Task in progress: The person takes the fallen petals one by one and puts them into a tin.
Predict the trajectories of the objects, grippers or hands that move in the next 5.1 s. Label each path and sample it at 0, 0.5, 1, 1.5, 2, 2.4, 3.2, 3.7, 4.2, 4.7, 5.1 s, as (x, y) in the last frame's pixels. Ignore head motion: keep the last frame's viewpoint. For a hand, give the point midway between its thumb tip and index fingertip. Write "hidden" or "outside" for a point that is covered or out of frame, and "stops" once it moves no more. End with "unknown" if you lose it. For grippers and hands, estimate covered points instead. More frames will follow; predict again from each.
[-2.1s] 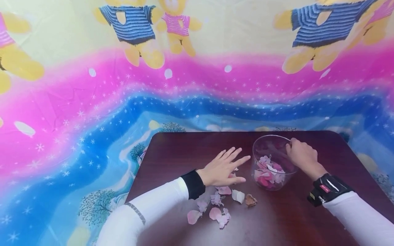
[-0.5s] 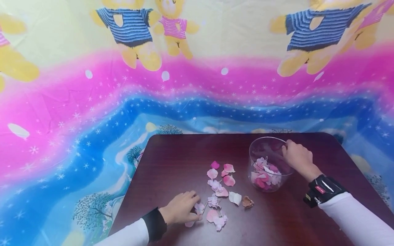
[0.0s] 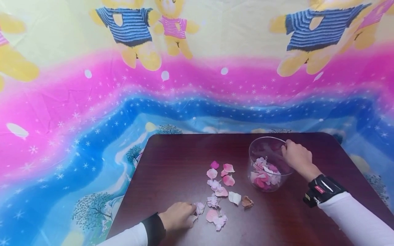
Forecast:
pale pink petal: (193, 219) (193, 218) (193, 208) (202, 194) hidden hidden (251, 162) (267, 157) hidden hidden hidden
left hand: (192, 220) (192, 220) (195, 211) (205, 196) (217, 184) (229, 178) (250, 164) (263, 159) (278, 161) (274, 165) (260, 163)

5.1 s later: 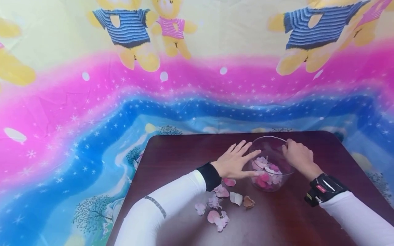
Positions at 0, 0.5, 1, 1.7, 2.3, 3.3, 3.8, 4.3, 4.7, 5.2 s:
lilac ruffled blossom: (217, 188) (217, 188) (217, 188) (219, 187) (219, 186) (224, 175) (229, 170) (234, 166) (242, 163) (257, 157)

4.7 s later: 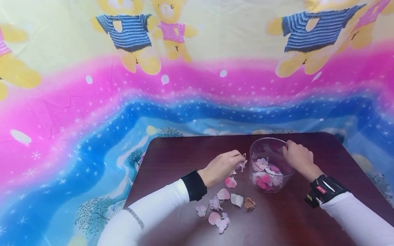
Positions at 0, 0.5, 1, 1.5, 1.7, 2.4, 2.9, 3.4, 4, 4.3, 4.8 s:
lilac ruffled blossom: (242, 164) (257, 158) (260, 161) (262, 163) stops
left hand: (243, 165) (258, 157) (277, 166) (269, 161) (261, 159) (234, 157) (218, 168) (216, 179) (215, 182) (215, 182) (219, 176)

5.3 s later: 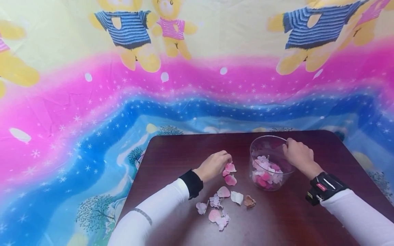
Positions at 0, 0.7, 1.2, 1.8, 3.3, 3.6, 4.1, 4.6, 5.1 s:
pale pink petal: (228, 163) (245, 160) (259, 160) hidden hidden hidden hidden hidden hidden
left hand: (230, 163) (246, 160) (261, 159) (273, 169) (224, 168) (221, 169) (217, 171) (216, 175) (214, 178)

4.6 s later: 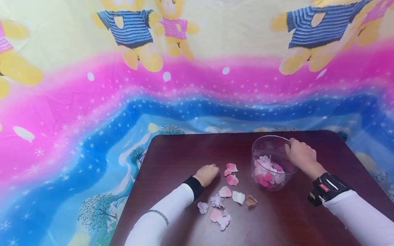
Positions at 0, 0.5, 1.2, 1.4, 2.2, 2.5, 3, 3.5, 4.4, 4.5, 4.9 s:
magenta petal: hidden hidden (219, 166) (223, 163) (238, 163) (251, 160) (264, 156) (261, 161) (257, 168) stops
left hand: (218, 175) (216, 178) (220, 169) (223, 167) (239, 167) (251, 163) (263, 158) (274, 162) unknown

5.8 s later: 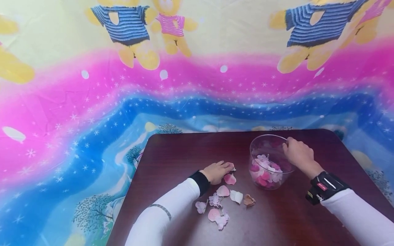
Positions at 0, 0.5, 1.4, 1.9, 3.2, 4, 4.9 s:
pink and white petal: (232, 168) (226, 170) (226, 173) (229, 168) (248, 166) (269, 144) (277, 163)
left hand: (228, 174) (224, 175) (223, 176) (229, 171) (246, 169) (269, 147) unknown

